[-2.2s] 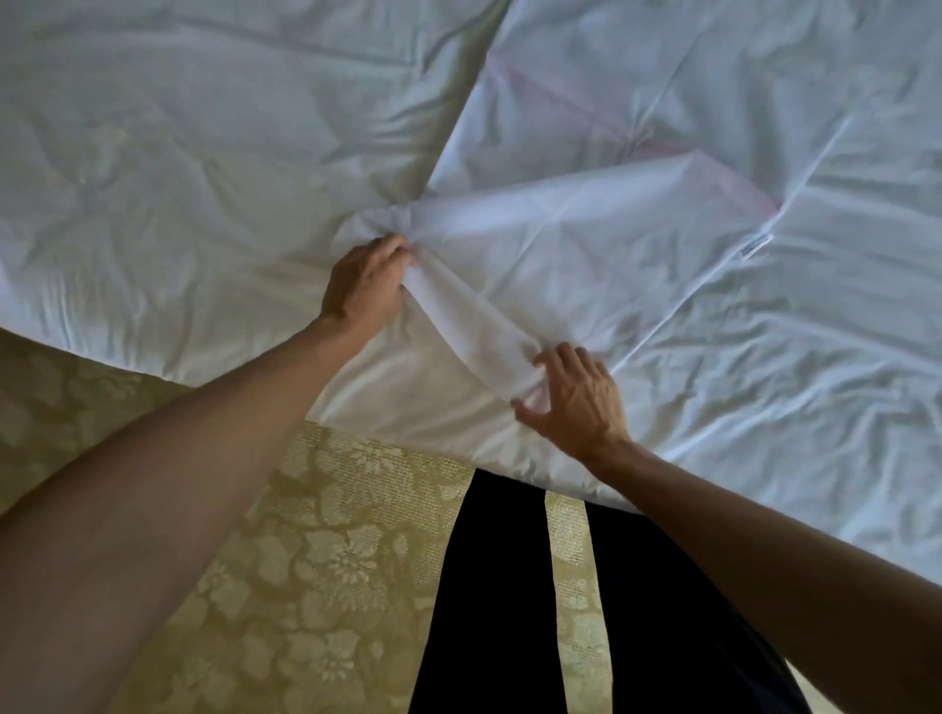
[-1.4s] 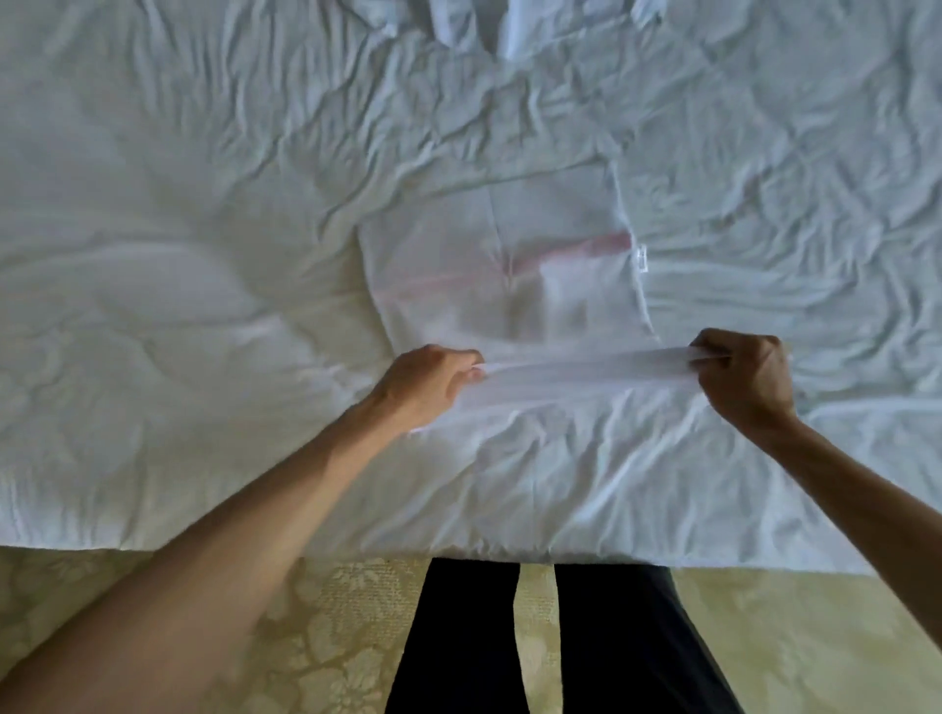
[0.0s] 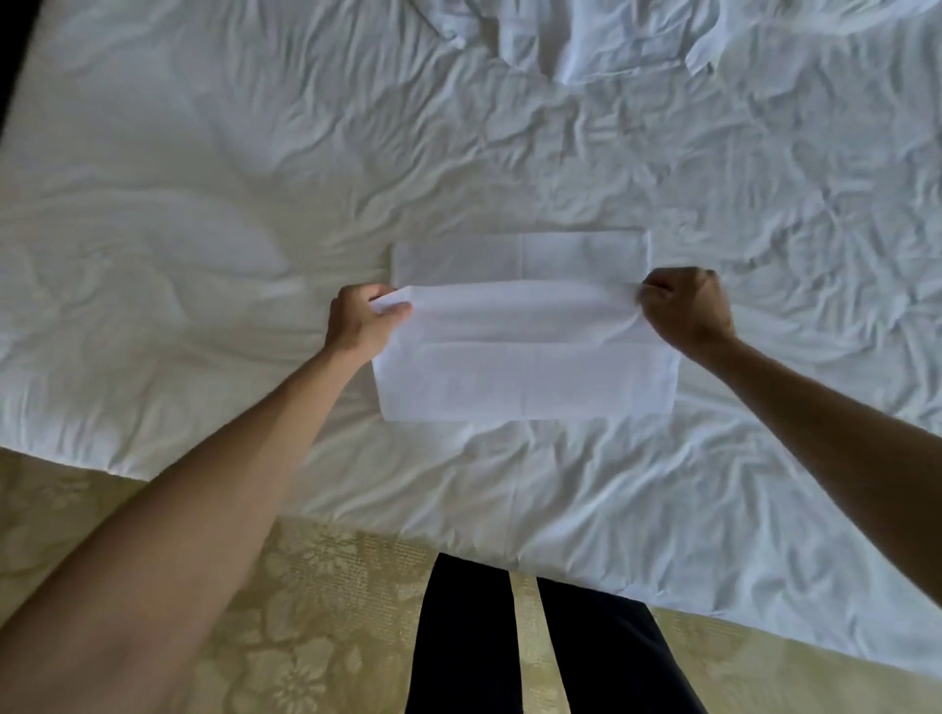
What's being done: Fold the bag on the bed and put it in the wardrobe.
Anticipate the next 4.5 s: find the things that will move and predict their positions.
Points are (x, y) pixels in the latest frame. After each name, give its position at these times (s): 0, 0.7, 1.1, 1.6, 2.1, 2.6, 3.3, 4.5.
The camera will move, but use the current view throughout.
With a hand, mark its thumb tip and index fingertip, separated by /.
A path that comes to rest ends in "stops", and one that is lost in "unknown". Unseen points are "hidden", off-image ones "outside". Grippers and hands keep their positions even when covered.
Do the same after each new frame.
white mesh laundry bag with pink zipper: (525, 331) (515, 315) (519, 308) (562, 301) (594, 326) (587, 316) (589, 366) (35, 533)
left hand: (408, 307)/(394, 316) (406, 248)/(386, 241) (408, 276)/(394, 295) (533, 230)/(532, 246) (633, 278)/(610, 270) (541, 264)/(529, 278) (529, 395)/(539, 392) outside
right hand: (650, 294)/(644, 306) (601, 262)/(625, 233) (400, 397)/(418, 355) (568, 329)/(557, 340) (641, 373)/(660, 382) (628, 258)/(633, 270) (647, 389)/(646, 388) outside/(147, 460)

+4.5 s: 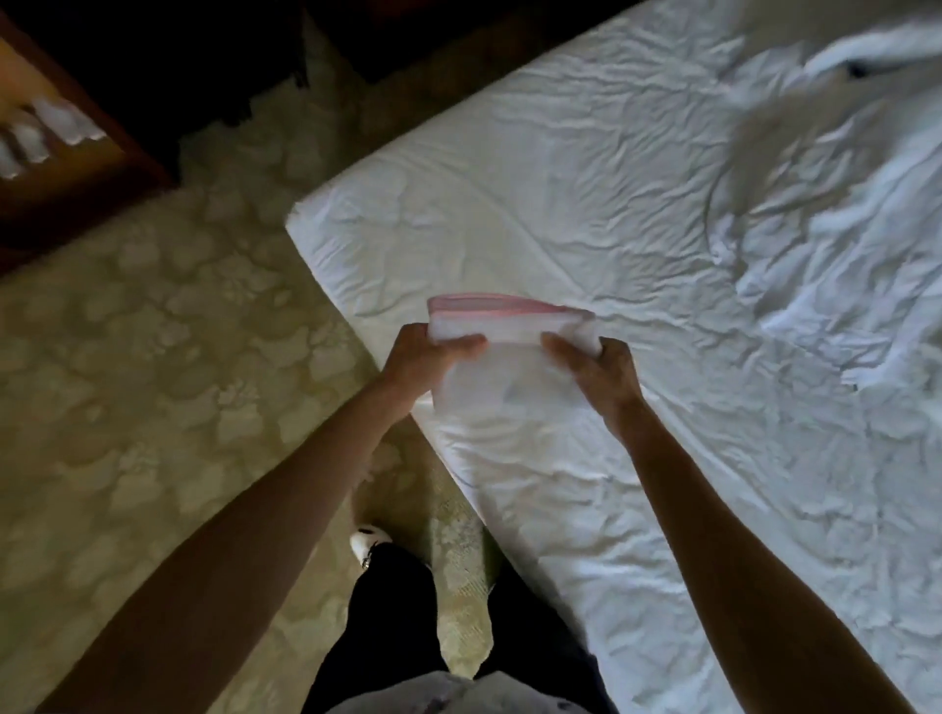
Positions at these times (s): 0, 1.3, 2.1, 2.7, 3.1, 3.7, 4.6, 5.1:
white mesh laundry bag with pink zipper: (511, 358) outside outside outside outside outside outside outside
left hand: (490, 347)/(471, 349) outside outside outside outside outside outside outside
right hand: (540, 338)/(554, 364) outside outside outside outside outside outside outside

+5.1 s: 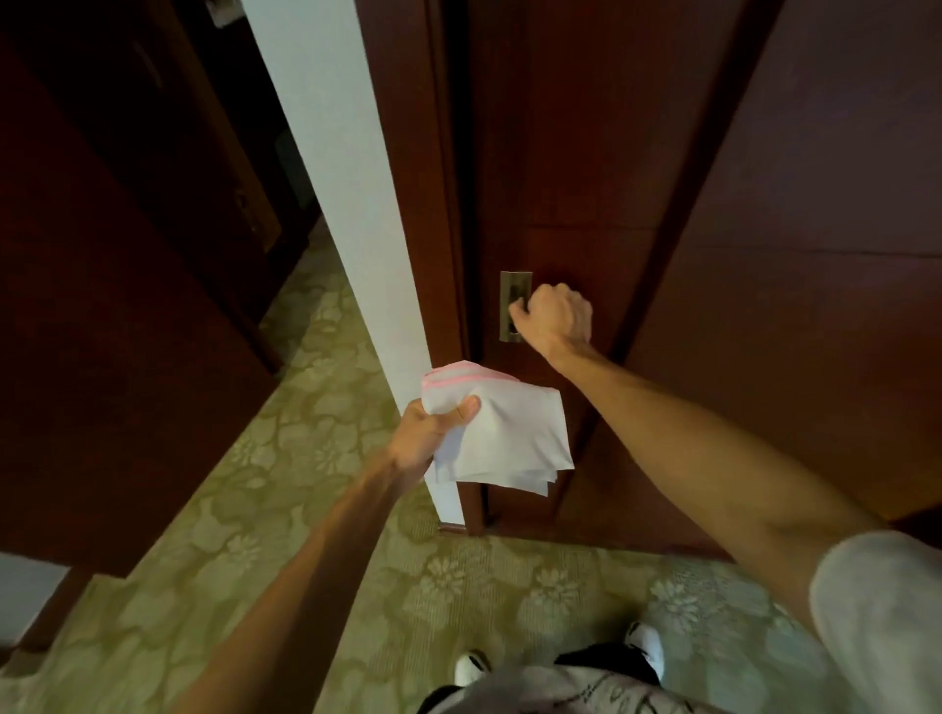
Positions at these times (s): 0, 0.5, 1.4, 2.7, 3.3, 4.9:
white mesh laundry bag with pink zipper: (499, 427) (525, 408) (640, 400) (733, 419) (584, 427) hidden
dark red sliding wardrobe door: (567, 228) (588, 229) (694, 235) (845, 250) (801, 324) (801, 324)
left hand: (481, 400)/(480, 393) (502, 380)/(508, 373) (625, 369)/(626, 367) (722, 390)/(707, 383) (568, 411)/(558, 421) unknown
right hand: (517, 296)/(534, 318) (539, 301)/(566, 332) (650, 308)/(682, 341) (775, 339)/(786, 374) (611, 404)/(611, 415) unknown

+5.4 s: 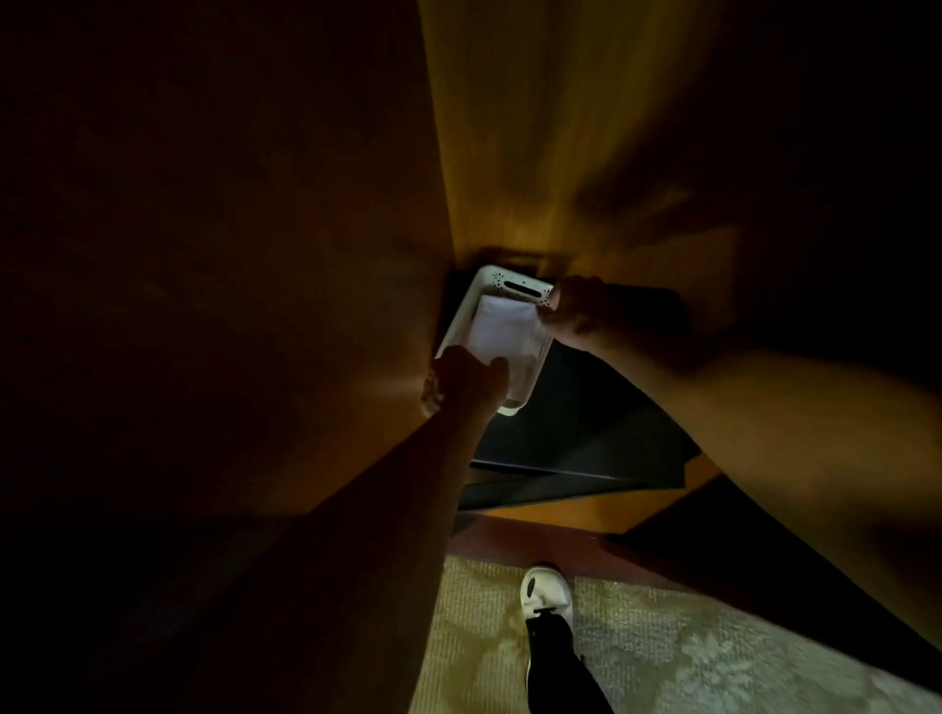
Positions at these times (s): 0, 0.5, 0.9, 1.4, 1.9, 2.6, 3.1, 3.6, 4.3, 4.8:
left hand: (500, 354)/(460, 362) (539, 567)/(499, 516) unknown
right hand: (540, 300)/(557, 289) (738, 507)/(729, 479) unknown

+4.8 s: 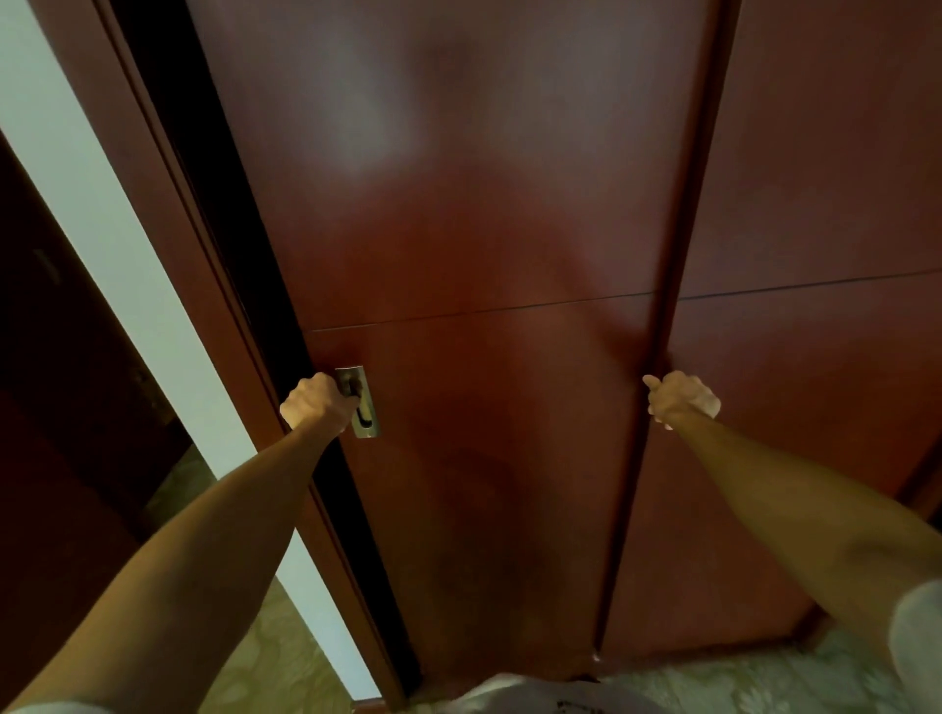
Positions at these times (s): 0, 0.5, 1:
left hand: (357, 398)/(338, 416) (336, 404)/(323, 412) (339, 402)/(327, 415)

